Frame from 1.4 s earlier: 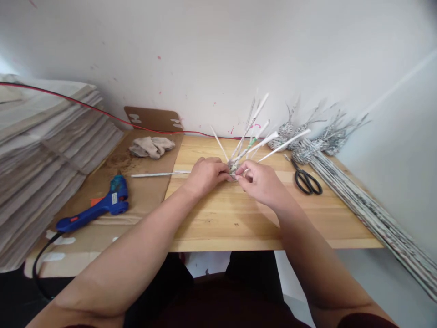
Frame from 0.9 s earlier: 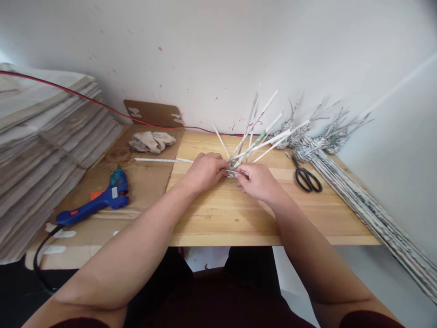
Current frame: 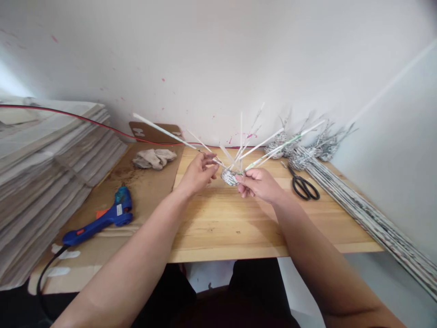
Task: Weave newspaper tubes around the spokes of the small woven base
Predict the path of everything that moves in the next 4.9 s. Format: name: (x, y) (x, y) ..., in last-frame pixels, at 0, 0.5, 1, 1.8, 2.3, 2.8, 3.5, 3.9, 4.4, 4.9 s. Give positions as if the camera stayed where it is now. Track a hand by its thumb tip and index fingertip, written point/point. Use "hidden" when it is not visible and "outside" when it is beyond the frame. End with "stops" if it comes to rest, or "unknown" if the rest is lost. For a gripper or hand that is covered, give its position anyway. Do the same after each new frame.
small woven newspaper base with spokes: (229, 178) (228, 185) (228, 180) (225, 181) (226, 181) (227, 184) stops
left hand: (220, 167)/(218, 158) (227, 179)/(230, 171) (227, 167)/(223, 167) (214, 150)/(201, 139) (206, 148)/(203, 131) (219, 175)/(221, 179) (217, 182)/(223, 184) (225, 178)/(225, 179) (231, 191)/(227, 177) (230, 190)/(224, 186)
right hand: (232, 177)/(240, 186) (230, 184)/(237, 192) (232, 180)/(237, 189) (228, 181)/(234, 190) (229, 181)/(236, 189) (229, 184)/(237, 191) (229, 187)/(239, 191) (234, 180)/(242, 189) (231, 183)/(241, 189) (229, 189)/(237, 194)

